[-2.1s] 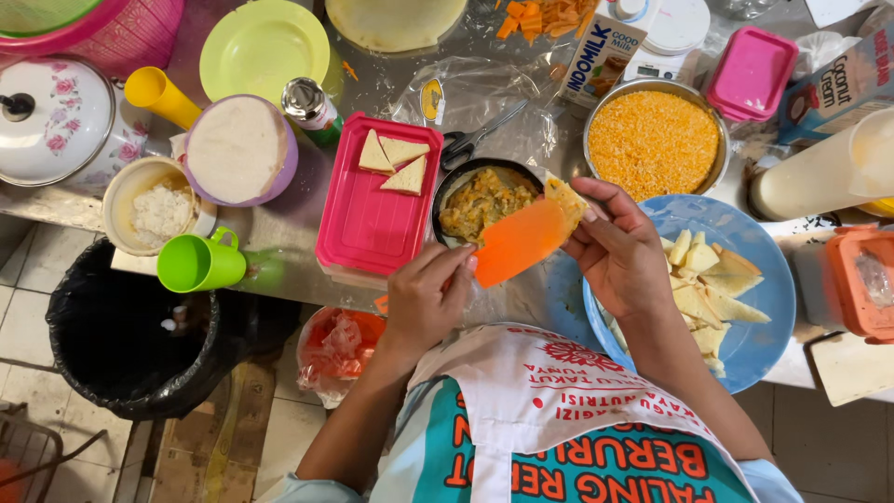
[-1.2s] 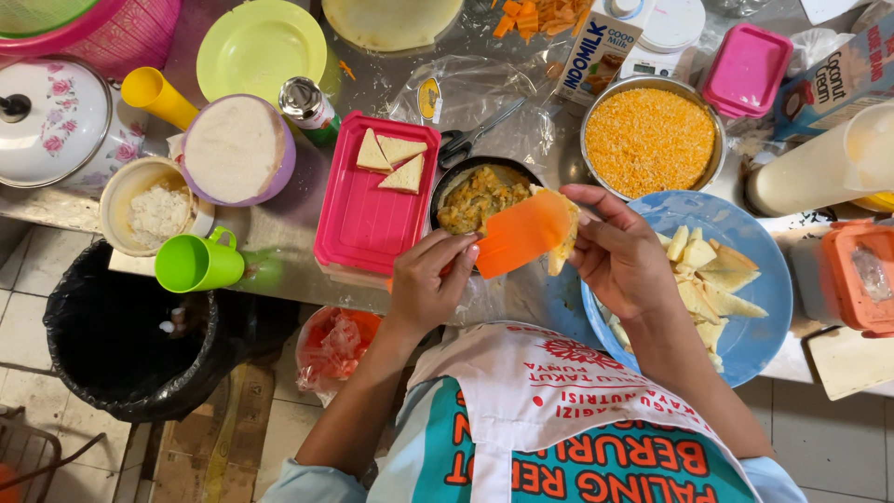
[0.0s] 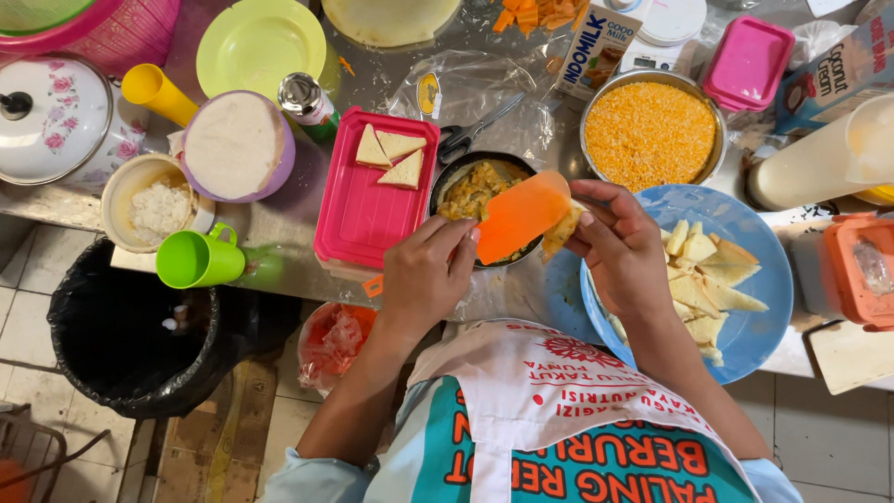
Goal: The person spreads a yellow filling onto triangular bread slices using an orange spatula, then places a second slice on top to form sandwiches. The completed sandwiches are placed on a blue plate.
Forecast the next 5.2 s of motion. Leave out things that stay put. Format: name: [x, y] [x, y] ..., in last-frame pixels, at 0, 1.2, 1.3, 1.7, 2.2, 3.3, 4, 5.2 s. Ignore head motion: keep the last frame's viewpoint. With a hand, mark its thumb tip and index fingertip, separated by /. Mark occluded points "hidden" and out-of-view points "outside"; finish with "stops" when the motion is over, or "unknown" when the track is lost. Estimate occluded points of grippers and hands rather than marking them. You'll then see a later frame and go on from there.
orange spatula: [489, 235] [480, 257] [482, 256] [500, 246] [511, 251] [476, 220] stops
bread triangle with yellow filling: [563, 226] [565, 216] [561, 223] [562, 228] [565, 221] [536, 266] [500, 234] [493, 229]
left hand: [474, 235]/[478, 226] [464, 260]/[470, 252] [463, 253]/[470, 246] [483, 245]/[485, 237] [497, 246]/[502, 241] [512, 231]/[540, 241] [465, 215]/[493, 207] [456, 217]/[482, 204]
right hand: [586, 216]/[581, 184] [593, 215]/[583, 188] [587, 220]/[576, 193] [583, 221]/[577, 193] [590, 225]/[579, 199] [551, 254]/[554, 240] [671, 288]/[679, 277] [652, 264]/[654, 256]

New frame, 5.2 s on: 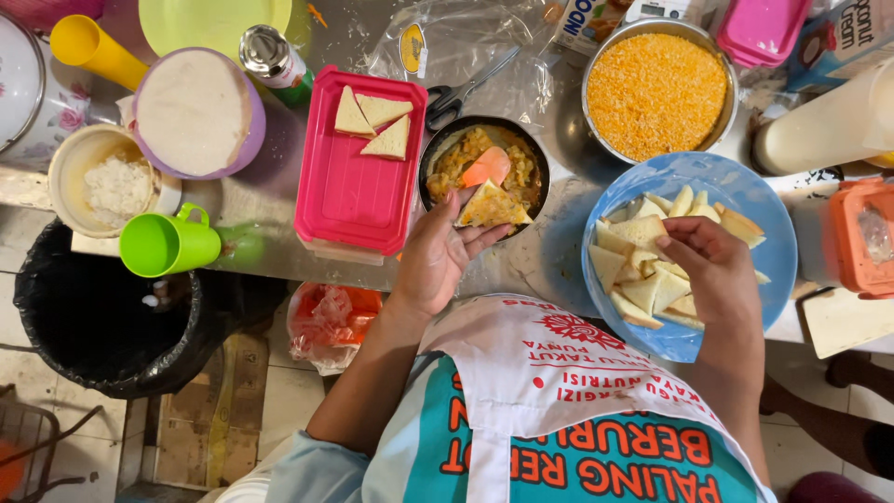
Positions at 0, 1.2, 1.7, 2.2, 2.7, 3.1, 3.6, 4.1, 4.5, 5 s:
bread triangle with yellow filling: [492, 208] [513, 215] [509, 211] [515, 212] [531, 220] [545, 225] [538, 217] [512, 220] [496, 219] [492, 214]
blue plate: [689, 256] [689, 256] [689, 256] [689, 256] [689, 256] [689, 256] [685, 255] [661, 251] [633, 233] [644, 236]
plain bread triangle with orange crust: hidden hidden [678, 237] [641, 225] [555, 242] [571, 253] hidden hidden hidden hidden
left hand: [451, 197]/[478, 178] [478, 203]/[495, 181] [475, 198]/[498, 183] [479, 200]/[500, 182] [499, 209]/[525, 199] [516, 210]/[544, 205] [504, 201]/[525, 188] [475, 208]/[499, 195] [458, 209]/[484, 191] [448, 195]/[487, 187]
right hand: [659, 239]/[661, 229] [645, 242]/[654, 224] [677, 239]/[691, 219] [654, 236]/[661, 216] [570, 251]/[574, 221] [587, 259]/[594, 229] [778, 233]/[781, 224] [760, 220]/[761, 211] [740, 196]/[737, 188] [696, 231]/[688, 216]

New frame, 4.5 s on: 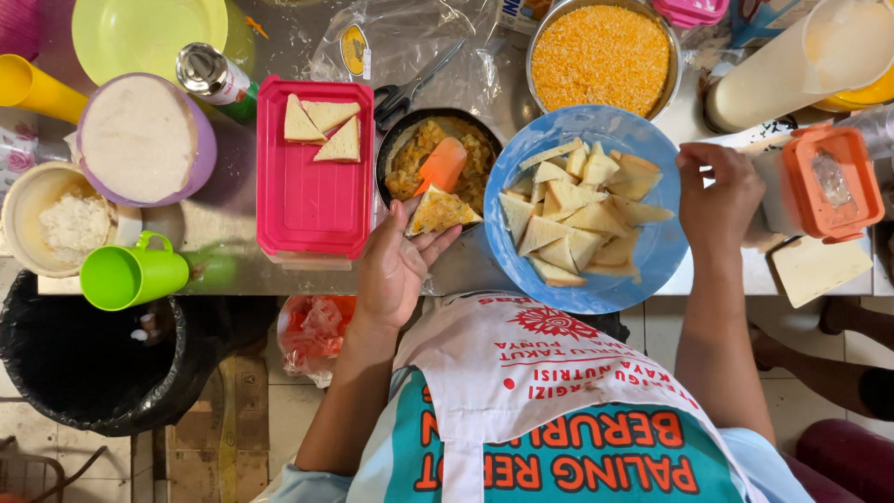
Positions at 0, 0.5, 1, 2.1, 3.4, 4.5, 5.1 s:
bread triangle with yellow filling: [440, 212] [434, 207] [439, 208] [431, 205] [432, 211] [469, 212] [450, 211]
plain white bread triangle: hidden hidden hidden [629, 171] [630, 169] [542, 212] [617, 174]
left hand: [397, 207]/[426, 186] [384, 194]/[427, 181] [387, 193]/[431, 181] [386, 199]/[420, 178] [388, 206]/[421, 186] [431, 200]/[473, 185] [403, 196]/[446, 186]
right hand: [686, 159]/[681, 152] [651, 199]/[641, 186] [595, 200]/[607, 184] [629, 179]/[630, 149] [640, 168]/[650, 149] [564, 206]/[579, 178] [577, 208]/[571, 186]

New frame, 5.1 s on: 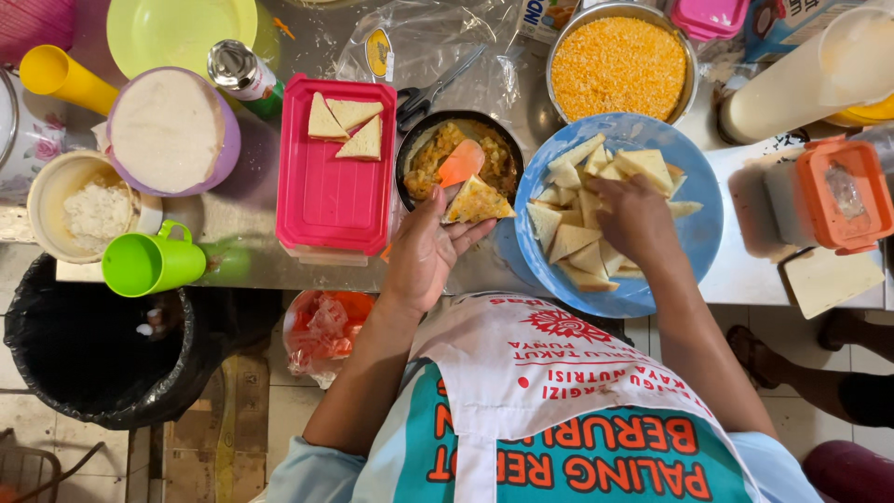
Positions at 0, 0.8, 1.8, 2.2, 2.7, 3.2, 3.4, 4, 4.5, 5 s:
bread triangle with yellow filling: [476, 204] [473, 204] [481, 201] [482, 206] [494, 207] [500, 203] [502, 200] [508, 202] [500, 215] [512, 216]
plain bread triangle with brown crust: hidden [584, 180] [498, 215] [499, 208] [508, 213] [502, 197] [503, 194] [510, 205] [505, 223] [518, 221]
left hand: [433, 186]/[473, 180] [436, 194]/[461, 176] [461, 191]/[482, 172] [500, 217]/[498, 187] [503, 230]/[499, 185] [483, 191]/[492, 185] [489, 192]/[489, 184] [491, 208]/[487, 181] [512, 243]/[498, 194] [506, 219]/[496, 184]
right hand: [593, 211]/[589, 189] [597, 190]/[602, 154] [510, 217]/[513, 182] [505, 210]/[513, 170] [511, 235]/[525, 182] [523, 195]/[523, 170] [519, 197]/[521, 173] [512, 231]/[538, 169] [516, 243]/[536, 172] [516, 221]/[513, 206]

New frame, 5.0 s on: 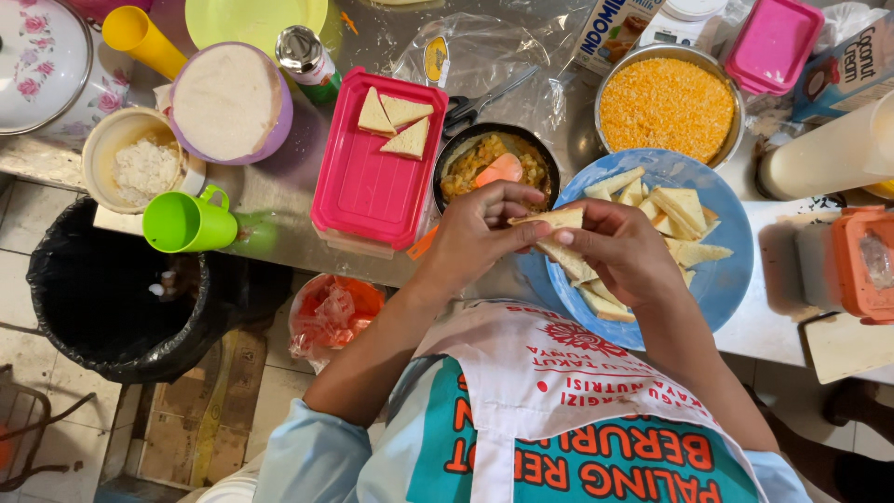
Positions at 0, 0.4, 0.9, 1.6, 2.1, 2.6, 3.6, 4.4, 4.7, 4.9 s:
orange spatula: [479, 186] [477, 202] [486, 188] [520, 228] [524, 219] [523, 217] [514, 216] [534, 220] stops
bread triangle with yellow filling: [552, 228] [583, 221] [630, 212] [612, 213] [620, 199] [623, 199] [647, 172] [617, 185] [624, 187] [617, 189]
plain bread triangle with brown crust: [557, 233] [597, 217] [646, 212] [625, 214] [634, 199] [635, 199] [660, 167] [635, 187] stops
left hand: [549, 229]/[542, 195] [483, 214]/[471, 193] [465, 215]/[466, 190] [483, 240]/[489, 221] [484, 235]/[493, 215] [479, 236]/[488, 218] [480, 239]/[482, 221] [498, 236]/[504, 213] [488, 233]/[493, 214] [490, 232]/[497, 213]
right hand: [555, 233]/[553, 219] [599, 211]/[585, 188] [663, 203]/[629, 183] [631, 201]/[608, 181] [641, 183]/[622, 162] [639, 187]/[627, 167] [684, 142]/[649, 150] [659, 183]/[641, 155] stops

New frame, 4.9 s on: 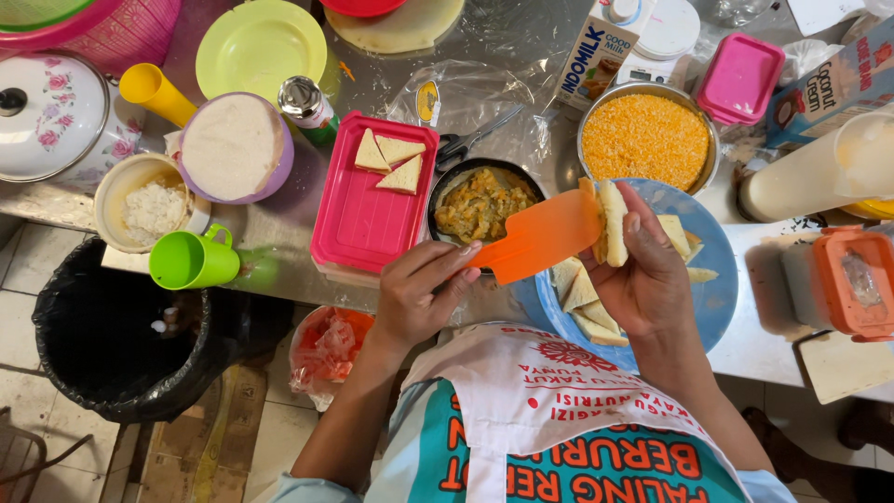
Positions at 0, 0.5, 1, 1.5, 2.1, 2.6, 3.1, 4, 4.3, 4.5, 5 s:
orange spatula: [510, 249] [510, 250] [509, 249] [505, 250] [494, 252] [465, 228] stops
bread triangle with yellow filling: [595, 221] [604, 218] [594, 223] [586, 219] [571, 215] [561, 208] [534, 246] [498, 266] [408, 219] [355, 189] [368, 185]
plain bread triangle with brown crust: [612, 222] [619, 218] [609, 225] [603, 221] [586, 216] [574, 207] [533, 241] [498, 262] [409, 215] [355, 185] [370, 181]
left hand: [475, 265]/[481, 247] [471, 268]/[479, 250] [468, 267]/[475, 252] [465, 268]/[473, 253] [457, 268]/[466, 252] [448, 251]/[451, 233] [506, 248]/[497, 210] [488, 264]/[477, 238] [401, 213]/[384, 199] [350, 178]/[327, 182] [349, 173]/[344, 176]
right hand: [631, 219]/[620, 188] [635, 220]/[630, 192] [628, 218]/[619, 191] [619, 218]/[610, 191] [599, 210]/[591, 186] [584, 209]/[579, 182] [521, 256]/[544, 200] [512, 273]/[521, 247] [505, 268]/[516, 230] [526, 266]/[529, 237] [564, 268]/[565, 249]

